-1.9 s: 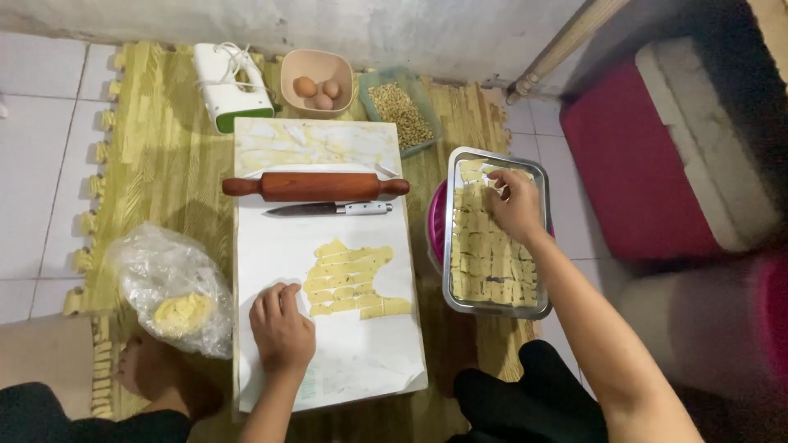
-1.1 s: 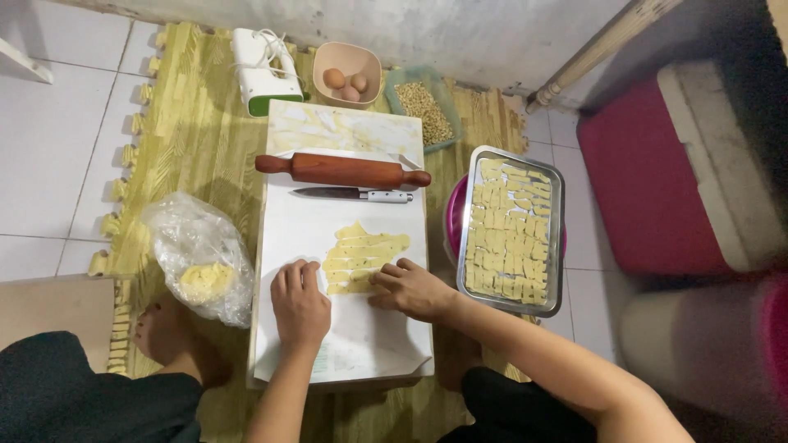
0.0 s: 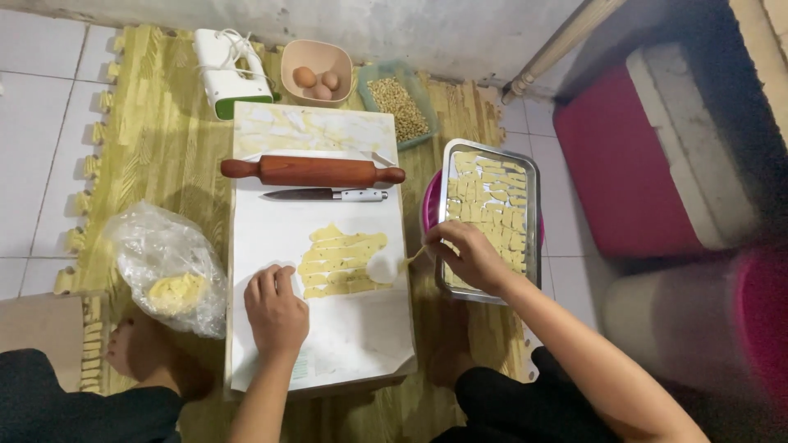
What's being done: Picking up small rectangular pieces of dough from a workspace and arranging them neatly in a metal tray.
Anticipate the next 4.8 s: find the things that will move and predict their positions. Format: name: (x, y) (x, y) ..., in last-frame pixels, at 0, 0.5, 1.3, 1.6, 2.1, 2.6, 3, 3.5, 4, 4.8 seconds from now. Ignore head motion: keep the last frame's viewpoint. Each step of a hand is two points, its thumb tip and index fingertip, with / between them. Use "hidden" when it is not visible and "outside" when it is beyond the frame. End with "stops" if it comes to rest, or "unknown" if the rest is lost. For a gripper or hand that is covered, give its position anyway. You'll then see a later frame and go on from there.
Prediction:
yellow dough strip: (417, 255) (416, 255) (426, 255) (461, 225) (497, 202) (493, 190) (490, 187) hidden hidden hidden
small yellow dough piece: (403, 265) (404, 267) (412, 266) (406, 266) (395, 276) (394, 276) (394, 276) (408, 266) (411, 258) (506, 204)
left hand: (284, 295)/(293, 270) (284, 289)/(297, 271) (412, 277)/(406, 259) (413, 275)/(407, 259) (399, 281)/(394, 266) (393, 276)/(390, 262) (393, 276)/(390, 262) (390, 281)/(404, 250) (394, 286)/(416, 250) (275, 283)/(288, 253)
right hand: (430, 247)/(425, 246) (427, 251)/(419, 255) (441, 245)/(438, 249) (474, 222)/(468, 222) (502, 203)/(500, 202) (499, 191)/(498, 187) (495, 192)/(492, 183) (464, 208)/(452, 200) (425, 266)/(419, 269) (510, 206)/(512, 206)

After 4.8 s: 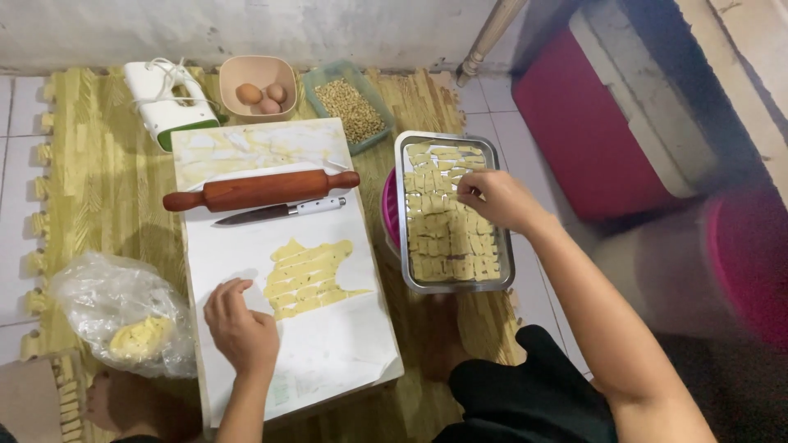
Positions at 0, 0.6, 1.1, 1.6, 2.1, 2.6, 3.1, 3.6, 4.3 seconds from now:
small yellow dough piece: (462, 197) (462, 188) (460, 185) (462, 180) hidden hidden hidden hidden hidden
right hand: (464, 199)/(466, 199) (470, 190)/(467, 187) (469, 189)/(465, 183) (468, 187)/(463, 169) (375, 247)/(359, 243) (303, 315)/(292, 314) (283, 308)/(285, 313) stops

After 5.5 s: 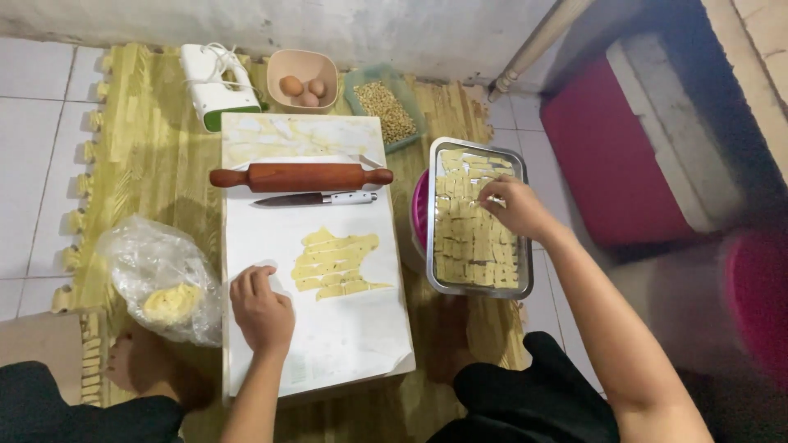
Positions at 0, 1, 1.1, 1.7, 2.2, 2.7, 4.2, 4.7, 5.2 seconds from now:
small yellow dough piece: (484, 202) (499, 198) (498, 197) (496, 195) hidden hidden hidden hidden hidden
small yellow dough piece: (329, 293) (329, 293) (329, 293) (329, 293) (329, 293) hidden (486, 194) (513, 193) (511, 191)
right hand: (485, 205)/(482, 204) (501, 199)/(499, 196) (500, 198)/(498, 194) (498, 200)/(500, 187) (347, 276)/(337, 269) (319, 288)/(321, 294) (484, 194)/(483, 190) (516, 196)/(514, 193) (521, 193)/(511, 189)

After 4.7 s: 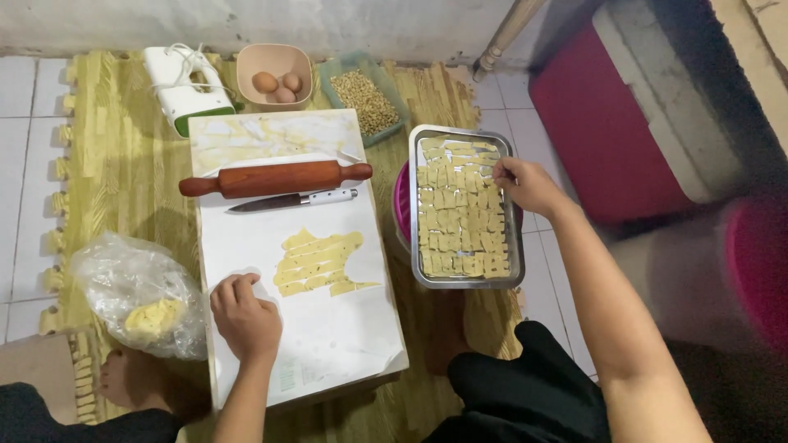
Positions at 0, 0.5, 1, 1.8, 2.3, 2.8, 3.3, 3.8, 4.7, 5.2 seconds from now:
small yellow dough piece: (497, 181) (494, 179) (489, 177) (488, 166) hidden hidden hidden hidden hidden hidden
tapered yellow dough strip: (351, 287) (351, 287) (351, 287) (351, 287) (351, 287) (358, 282) (366, 278) (375, 273) (504, 168) (506, 189)
right hand: (500, 184)/(497, 181) (504, 181)/(494, 177) (499, 180)/(490, 176) (493, 166)/(485, 163) (355, 255)/(346, 257) (335, 285)/(331, 294) (344, 284)/(337, 286) (376, 261)/(376, 259) (518, 170)/(517, 166) (518, 186)/(518, 182)

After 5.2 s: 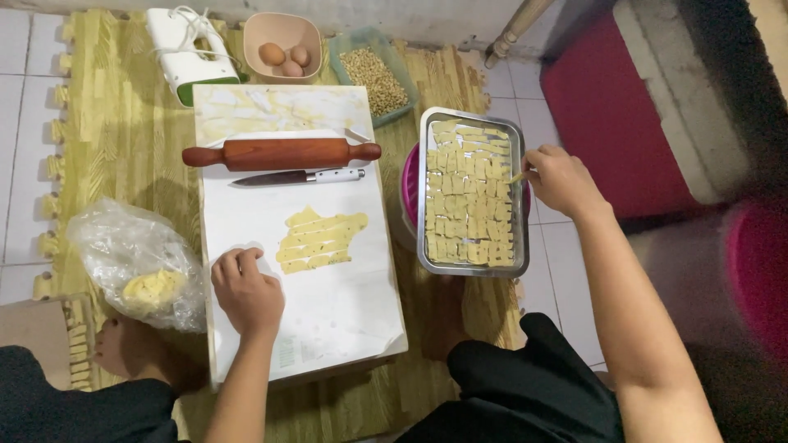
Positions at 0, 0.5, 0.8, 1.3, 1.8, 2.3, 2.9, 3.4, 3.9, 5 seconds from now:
tapered yellow dough strip: (517, 178) (517, 156) (513, 170) (511, 176) (509, 168) (511, 167) (508, 178) (507, 179) (508, 177) hidden
right hand: (530, 176)/(530, 172) (532, 153)/(532, 149) (530, 169)/(530, 166) (523, 172)/(521, 171) (514, 164)/(511, 160) (514, 172)/(513, 160) (510, 182)/(511, 175) (509, 178)/(509, 175) (509, 174)/(512, 174) (402, 215)/(400, 213)

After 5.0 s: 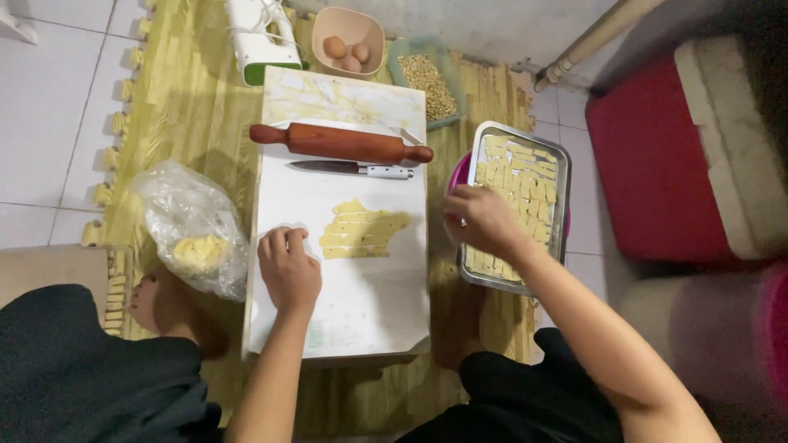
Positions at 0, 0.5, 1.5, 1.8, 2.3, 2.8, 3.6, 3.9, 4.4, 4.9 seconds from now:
long yellow dough strip: (353, 252) hidden hidden (335, 242) (369, 245) (393, 236) (405, 223) (414, 220) (417, 215) (418, 214)
left hand: (294, 253)/(305, 238) (310, 255)/(308, 237) (311, 254)/(310, 237) (307, 254)/(309, 237) (302, 256)/(308, 238) (295, 254)/(307, 235) (404, 232)/(405, 228) (412, 234)/(413, 232) (414, 237)/(421, 232) (410, 239)/(421, 241)
right hand: (448, 216)/(447, 214) (330, 246)/(330, 248) (330, 249)/(333, 252) (340, 243)/(336, 245) (374, 235)/(375, 230) (413, 215)/(414, 210) (414, 213)/(417, 208) (423, 204)/(425, 202) (429, 198)/(426, 199) (433, 187)/(418, 191)

